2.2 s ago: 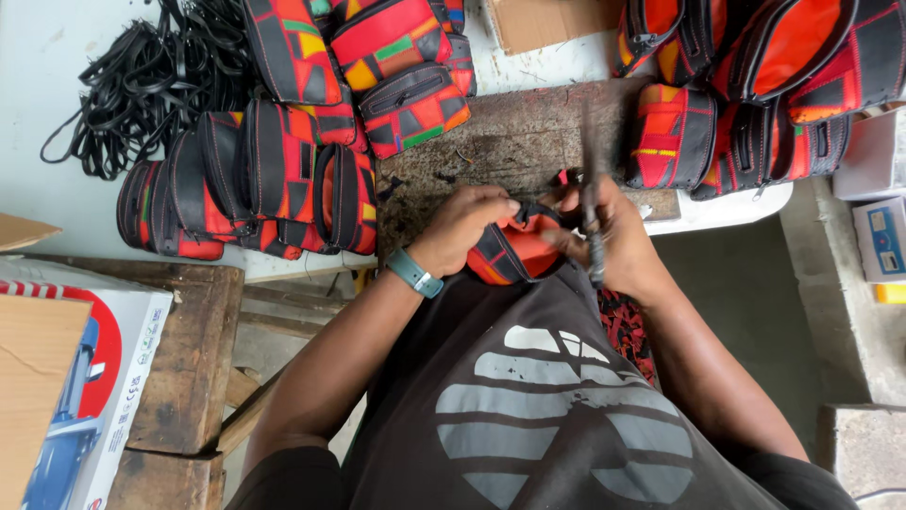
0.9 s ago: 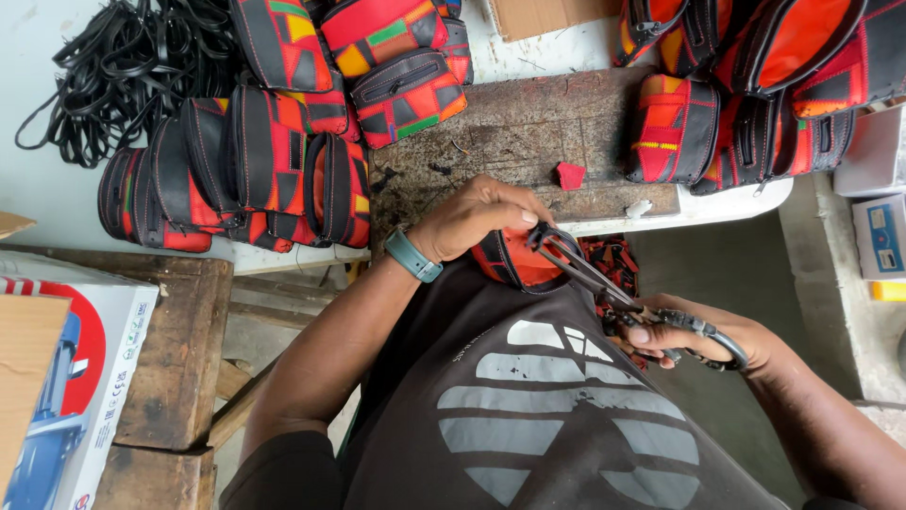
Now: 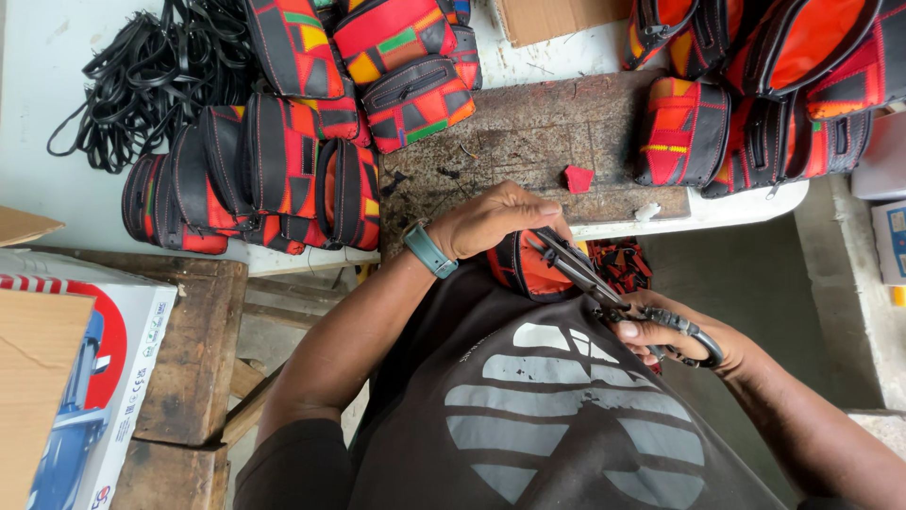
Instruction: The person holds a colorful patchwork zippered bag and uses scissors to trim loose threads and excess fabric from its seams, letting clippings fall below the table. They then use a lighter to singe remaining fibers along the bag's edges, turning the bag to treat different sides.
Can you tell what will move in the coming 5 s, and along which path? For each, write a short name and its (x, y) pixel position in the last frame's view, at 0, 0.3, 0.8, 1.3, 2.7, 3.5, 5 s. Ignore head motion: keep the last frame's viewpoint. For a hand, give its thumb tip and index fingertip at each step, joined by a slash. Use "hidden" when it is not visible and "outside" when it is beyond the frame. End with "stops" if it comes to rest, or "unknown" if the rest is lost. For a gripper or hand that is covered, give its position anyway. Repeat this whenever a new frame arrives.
large scissors with wrapped handles: (623, 309) (615, 308) (639, 336) (773, 122) (627, 105) stops
small patchwork zippered pouch: (535, 264) (534, 262) (537, 254) (588, 257) (614, 108) (570, 82) (558, 71)
yellow lighter: (899, 296) (899, 296) (899, 296) (899, 296) (899, 296) (898, 318) (703, 245)
left hand: (554, 211)/(564, 241) (533, 183)/(544, 244) (516, 169)/(546, 231) (585, 300)/(614, 283) (631, 67)/(623, 27) (588, 31)/(561, 1) (645, 162)/(673, 179)
right hand: (621, 331)/(629, 343) (615, 321)/(631, 343) (629, 364)/(646, 362) (753, 174)/(788, 153) (843, 332)/(905, 335) (845, 333)/(885, 324) (663, 245)/(688, 244)

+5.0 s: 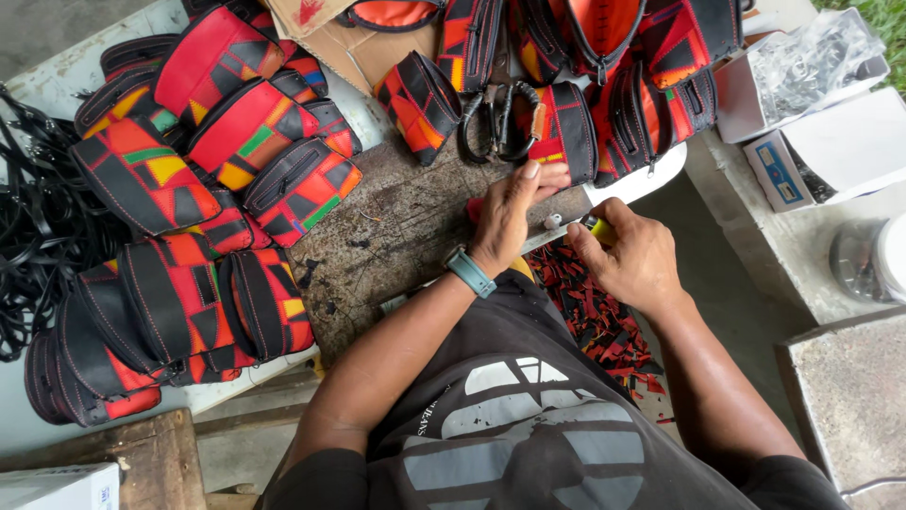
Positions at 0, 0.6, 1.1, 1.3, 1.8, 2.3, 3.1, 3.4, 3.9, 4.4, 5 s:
yellow lighter: (600, 228) (592, 232) (584, 235) stops
left hand: (527, 164)/(562, 167) (523, 164)/(561, 168) (530, 165)/(570, 169) (532, 165)/(573, 171) (533, 165)/(573, 171) (531, 164)/(570, 168) (536, 165)/(575, 169) (540, 166)/(577, 170) (546, 166)/(576, 174) (551, 168)/(580, 180) (549, 170)/(580, 186)
right hand: (573, 231)/(596, 221) (588, 224)/(585, 201) (556, 236)/(590, 183) (555, 235)/(595, 177) (554, 238)/(596, 173) (556, 239)/(598, 175) (557, 239)/(603, 174) (557, 240)/(605, 176) (560, 239)/(602, 166) stops

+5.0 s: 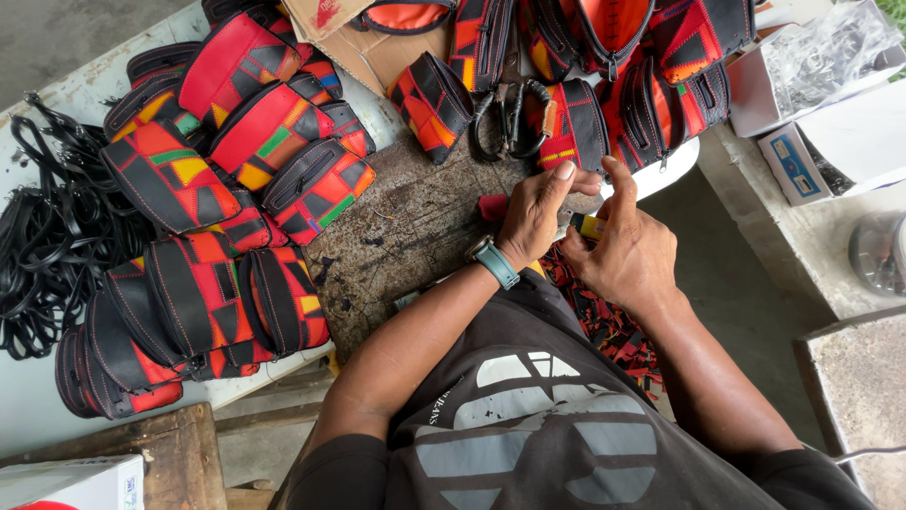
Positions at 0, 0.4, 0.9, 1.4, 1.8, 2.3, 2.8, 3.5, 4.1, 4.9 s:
yellow lighter: (592, 227) (591, 226) (597, 231) (716, 214) (817, 228) (841, 210) stops
patchwork pouch with green stripe: (702, 34) (702, 34) (702, 34) (702, 34) (702, 34) (702, 34) outside (693, 3) (698, 191) (570, 307)
dark metal rod tool: hidden hidden hidden hidden hidden hidden hidden outside outside (627, 260)
left hand: (561, 165)/(592, 182) (562, 164)/(595, 177) (556, 162)/(590, 172) (607, 143)/(616, 156) (704, 249)/(696, 228) (677, 169)/(661, 156) (707, 81)/(739, 10) (678, 87)/(672, 32) (575, 198)/(606, 164) (569, 282)/(589, 279)
right hand: (573, 237)/(616, 159) (575, 234)/(616, 157) (561, 246)/(619, 164) (706, 233)/(718, 203) (789, 231)/(823, 215) (831, 199)/(844, 189) outside outside (848, 16)/outside (617, 287)/(600, 264)

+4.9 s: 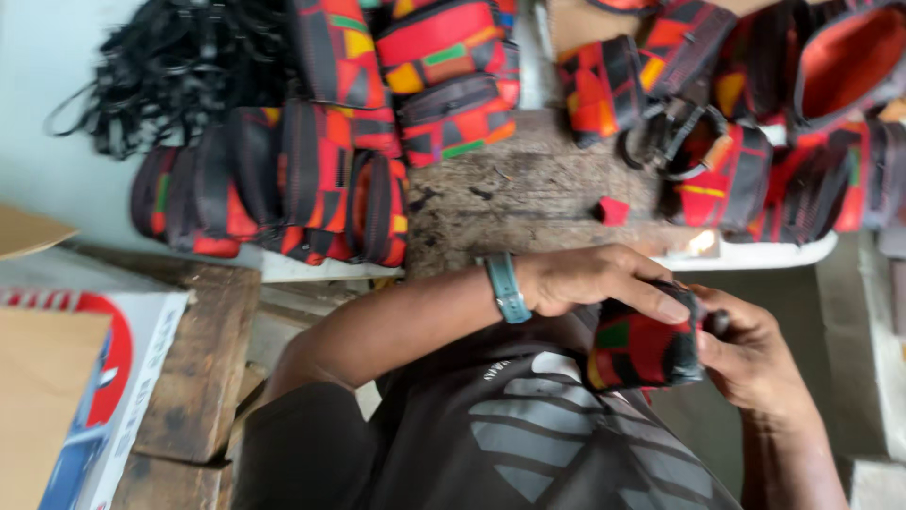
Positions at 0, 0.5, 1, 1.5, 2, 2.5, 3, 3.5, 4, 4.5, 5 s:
patchwork pouch with green stripe: (646, 340) (607, 337) (661, 326) (672, 317) (665, 310) (674, 312) (662, 340) (638, 379) (640, 381) (581, 338) (649, 326)
dark metal rod tool: (715, 322) (661, 323) (711, 344) (730, 342) (728, 327) (738, 334) (733, 348) (699, 350) (719, 353) (642, 330) (711, 353)
left hand: (674, 318)/(682, 323) (615, 296)/(603, 288) (661, 306)/(656, 286) (664, 297)/(663, 292) (658, 288)/(654, 279) (667, 290)/(663, 278) (641, 313)/(644, 296) (594, 358)/(620, 348) (621, 358)/(651, 341) (603, 305)/(603, 298) (644, 306)/(654, 289)
right hand: (695, 341)/(681, 313) (622, 319)/(636, 316) (670, 323)/(693, 331) (688, 315)/(716, 330) (685, 305)/(712, 317) (695, 310)/(718, 321) (684, 340)/(687, 338) (662, 361)/(661, 360) (679, 382)/(668, 362) (603, 331)/(614, 338) (669, 320)/(688, 329)

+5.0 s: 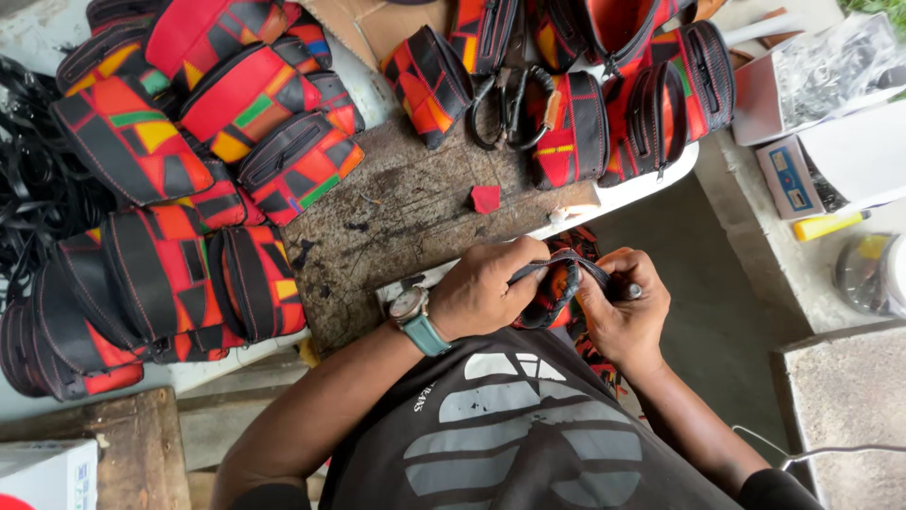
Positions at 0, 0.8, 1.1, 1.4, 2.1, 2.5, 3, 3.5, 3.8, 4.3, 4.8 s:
patchwork pouch with green stripe: (553, 290) (565, 272) (569, 271) (570, 274) (576, 273) (577, 272) (577, 271) (576, 275) (576, 275) (577, 279) (572, 262)
dark metal rod tool: (626, 290) (662, 254) (666, 245) (675, 233) (690, 228) (693, 229) (692, 228) (691, 231) stops
left hand: (541, 274)/(543, 255) (549, 251)/(559, 242) (551, 247)/(560, 237) (555, 246)/(563, 234) (561, 244)/(570, 228) (561, 240)/(568, 226) (561, 241)/(568, 227) (562, 245)/(568, 232) (560, 244)/(566, 231) (561, 249)/(568, 236) (567, 277)/(581, 265)
right hand: (580, 274)/(599, 275) (713, 218)/(662, 241) (668, 231)/(657, 236) (675, 227)/(672, 223) (695, 220)/(690, 220) (697, 220)/(691, 221) (698, 219)/(691, 220) (697, 222)/(692, 222) (697, 222)/(692, 222) (694, 225)/(690, 224) (679, 240)/(697, 220)

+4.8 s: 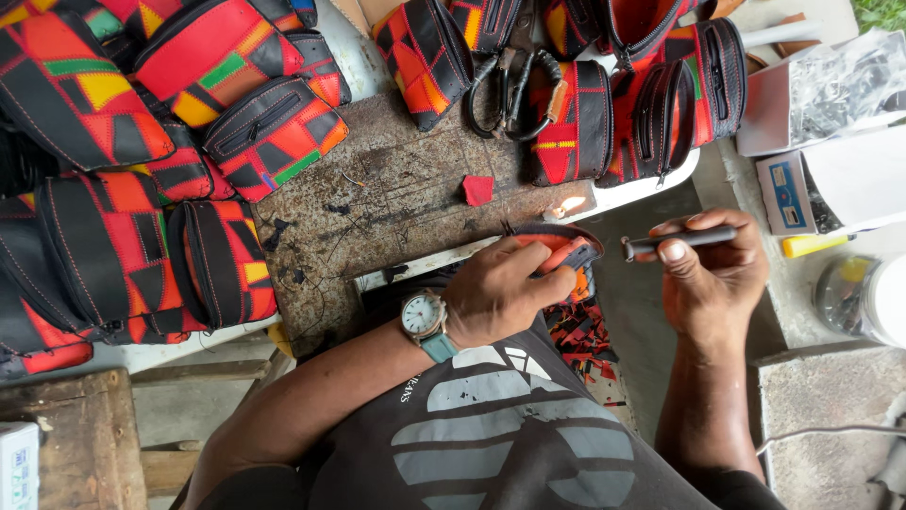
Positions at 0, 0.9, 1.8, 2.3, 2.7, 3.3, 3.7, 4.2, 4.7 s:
patchwork pouch with green stripe: (562, 261) (529, 244) (468, 219) (460, 210) (454, 212) (494, 290) (521, 286) (547, 277) (553, 275)
dark metal rod tool: (679, 241) (622, 242) (570, 224) (580, 252) (574, 264) (601, 268) (592, 275) (621, 264) (626, 277)
left hand: (556, 275)/(571, 265) (537, 279)/(545, 276) (486, 258)/(489, 255) (450, 241)/(461, 246) (463, 254)/(468, 250) (479, 268)/(479, 257) (517, 253)/(526, 249) (539, 240)/(543, 237) (542, 238)/(545, 235)
right hand: (672, 245)/(691, 226) (623, 234)/(652, 223) (567, 229)/(601, 212) (521, 252)/(524, 196) (508, 245)/(515, 219) (539, 280)/(548, 249) (552, 268)/(568, 267) (572, 255)/(585, 245) (667, 241)/(631, 258)

